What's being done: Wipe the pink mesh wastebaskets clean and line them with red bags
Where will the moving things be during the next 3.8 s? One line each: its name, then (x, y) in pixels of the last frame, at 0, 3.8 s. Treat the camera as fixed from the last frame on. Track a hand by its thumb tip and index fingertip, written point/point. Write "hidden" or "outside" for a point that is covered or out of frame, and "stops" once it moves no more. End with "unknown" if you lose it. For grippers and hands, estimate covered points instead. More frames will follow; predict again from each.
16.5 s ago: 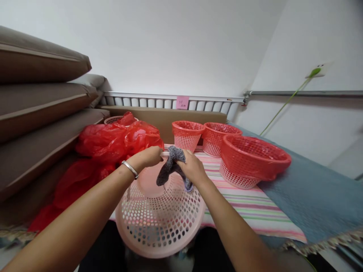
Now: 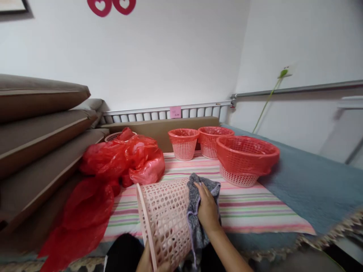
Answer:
pink mesh wastebasket: (168, 221) (176, 209)
gray cleaning cloth: (200, 212) (173, 215)
left hand: (167, 246)/(161, 215) (166, 203)/(169, 192)

